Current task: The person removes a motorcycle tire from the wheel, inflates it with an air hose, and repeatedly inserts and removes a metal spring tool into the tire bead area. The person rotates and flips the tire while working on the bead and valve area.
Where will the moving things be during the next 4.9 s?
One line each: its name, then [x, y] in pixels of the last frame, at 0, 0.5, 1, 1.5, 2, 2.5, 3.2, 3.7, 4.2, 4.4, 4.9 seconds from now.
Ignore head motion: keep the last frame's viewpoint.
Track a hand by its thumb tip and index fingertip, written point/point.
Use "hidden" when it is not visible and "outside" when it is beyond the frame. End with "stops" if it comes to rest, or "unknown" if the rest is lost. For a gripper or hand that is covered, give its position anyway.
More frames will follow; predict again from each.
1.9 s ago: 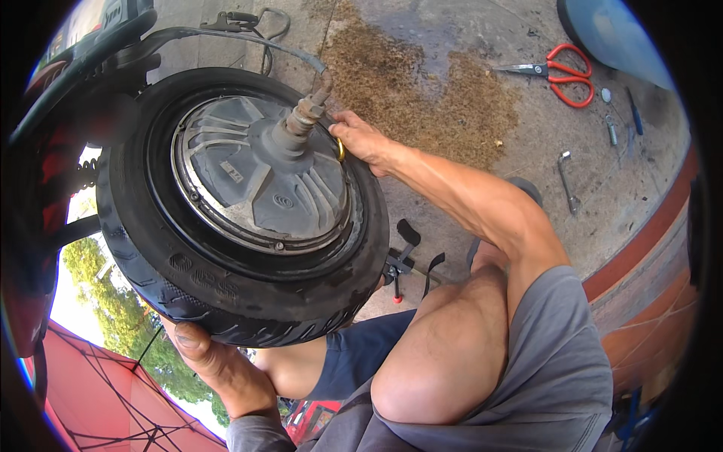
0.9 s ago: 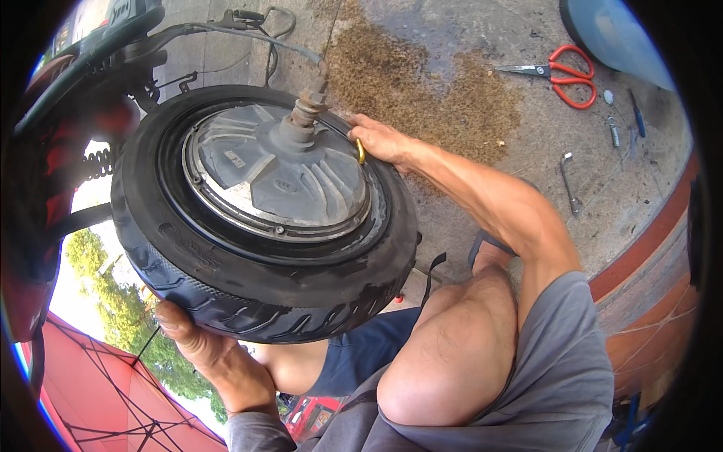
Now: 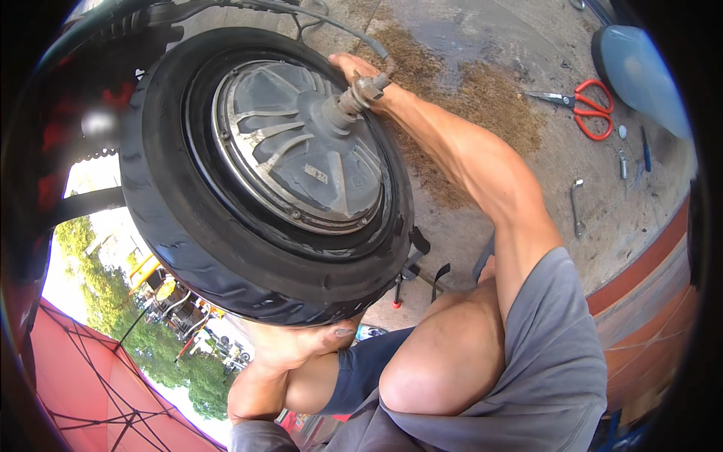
black tire on hub motor wheel: [268, 175] [252, 172] [243, 188] [273, 196] [320, 200] [335, 170] [309, 126] [304, 110] [310, 129] [311, 129] [315, 124]
left hand: [349, 328]/[329, 278] [384, 300]/[378, 271] [380, 303]/[376, 277] [307, 350]/[307, 301] [148, 248]/[186, 194] [161, 143]/[199, 119] [158, 85]/[187, 77] [158, 76]/[182, 68] [151, 83]/[175, 73] [151, 86]/[175, 76] [164, 81]/[190, 74]
right hand: [328, 54]/[324, 67] [279, 24]/[268, 33] [259, 34]/[256, 42] [338, 83]/[331, 89] [426, 141]/[405, 134] [446, 151]/[430, 164] [435, 190]/[439, 132] [432, 176]/[446, 122] [455, 173]/[452, 136] [452, 172]/[444, 150] [456, 150]/[452, 84]

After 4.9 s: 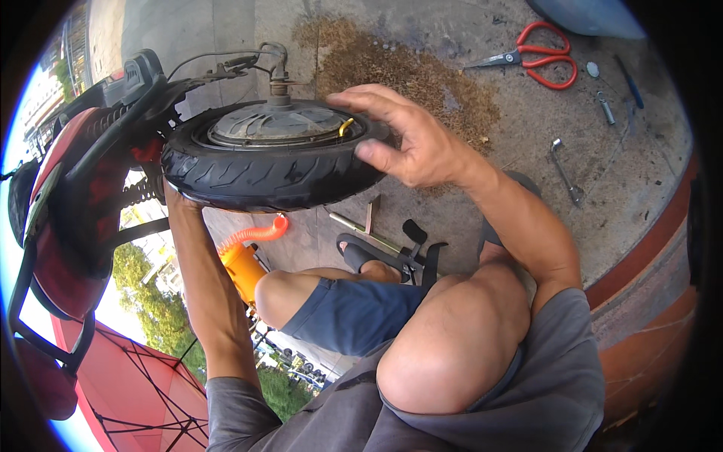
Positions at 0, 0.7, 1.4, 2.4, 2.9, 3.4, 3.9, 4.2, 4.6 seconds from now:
black tire on hub motor wheel: [277, 155] [238, 176] [268, 148] [270, 149] stops
left hand: [175, 141]/[193, 132] [235, 192]/[168, 176] [190, 155]/[168, 132] [186, 173]/[166, 143] [198, 177]/[170, 144] [195, 176]/[168, 143] [186, 179]/[164, 145] [181, 183]/[161, 151] [227, 203]/[174, 150]
right hand: [358, 151]/[336, 101] [305, 209]/[250, 157] [397, 127]/[387, 112] [382, 157]/[363, 130] [389, 151]/[373, 125] [385, 150]/[369, 123] [386, 167]/[364, 133] [385, 164]/[367, 130] [364, 164]/[348, 119]

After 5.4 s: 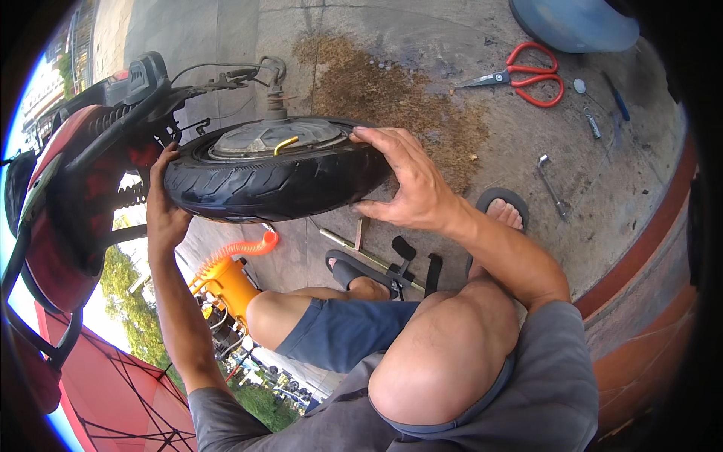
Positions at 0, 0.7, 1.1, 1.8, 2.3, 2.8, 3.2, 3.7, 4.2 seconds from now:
black tire on hub motor wheel: [278, 168] [274, 157] [272, 161] [272, 162] [273, 158] [267, 162] stops
left hand: [204, 195]/[177, 150] [189, 184]/[170, 133] [193, 187]/[171, 140] [208, 194]/[173, 139] [216, 215]/[174, 140] [211, 217]/[172, 145] stops
right hand: [365, 203]/[358, 129] [370, 192]/[358, 143] [365, 199]/[358, 167] [361, 200]/[354, 173] [354, 192]/[353, 150] [349, 200]/[334, 170] [346, 197]/[333, 165] [340, 177]/[340, 154] [327, 163]/[337, 150]

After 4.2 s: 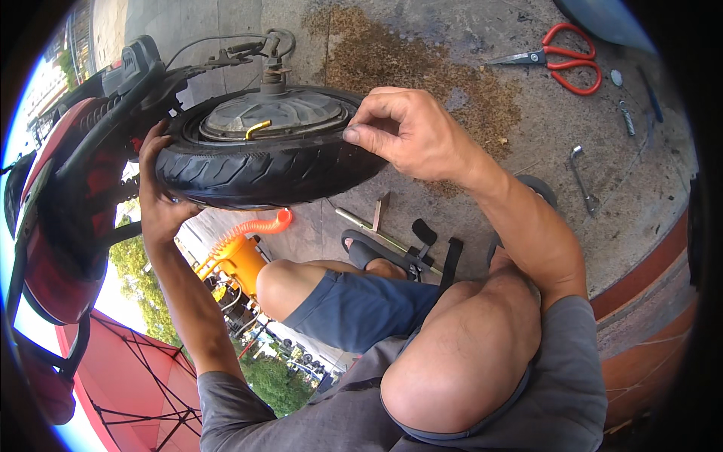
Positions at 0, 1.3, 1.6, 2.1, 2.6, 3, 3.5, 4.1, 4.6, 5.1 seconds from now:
right hand: [345, 146]/[355, 130] [362, 148]/[360, 130] [362, 148]/[360, 130] [364, 145]/[361, 130] [360, 147]/[360, 129] [361, 150]/[360, 129] [362, 150]/[360, 130] [354, 153]/[358, 137] [347, 153]/[359, 139] [348, 147]/[358, 141]

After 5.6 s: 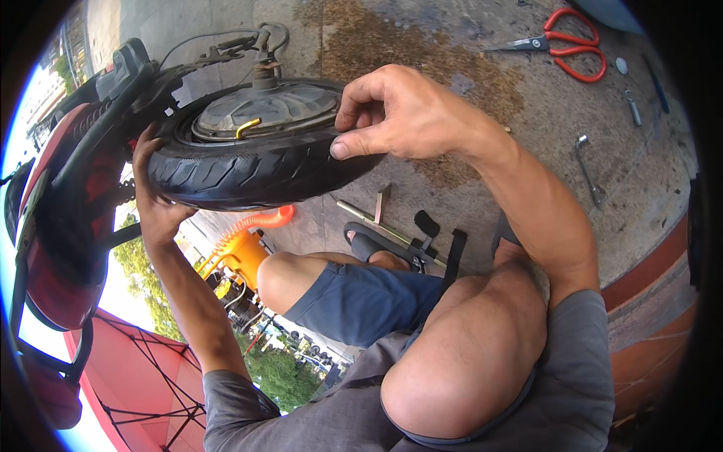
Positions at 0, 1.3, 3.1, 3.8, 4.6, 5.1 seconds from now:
black tire on hub motor wheel: [263, 144] [280, 153] [266, 117] [263, 112] [256, 109] [240, 82]
left hand: [208, 204]/[159, 136] [245, 212]/[175, 147] [123, 126]/[128, 101] [131, 39]/[145, 39] [135, 19]/[147, 25] [83, 63]/[86, 43]
right hand: [340, 154]/[350, 131] [395, 192]/[386, 137] [438, 89]/[402, 102] [433, 103]/[393, 119] [418, 116]/[377, 132] [402, 77]/[369, 90]

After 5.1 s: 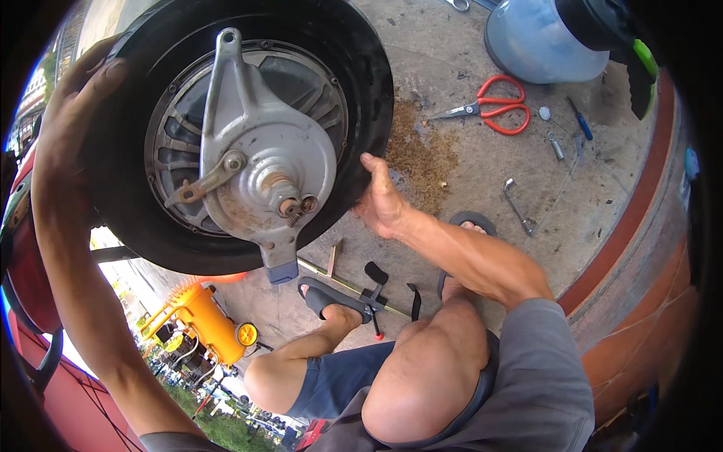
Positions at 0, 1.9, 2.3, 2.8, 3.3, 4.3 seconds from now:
black tire on hub motor wheel: [237, 133] [241, 139] [252, 131] [243, 160] [243, 140] [296, 209]
left hand: [120, 67]/[116, 49] [119, 52]/[126, 54] [89, 78]/[99, 68] [82, 122]/[93, 110] [69, 156]/[80, 131] [141, 215]/[166, 189]
right hand: [360, 143]/[331, 154] [390, 131]/[355, 139] [413, 95]/[374, 103] [392, 119]/[364, 129] [433, 105]/[376, 100] [409, 209]/[407, 163]

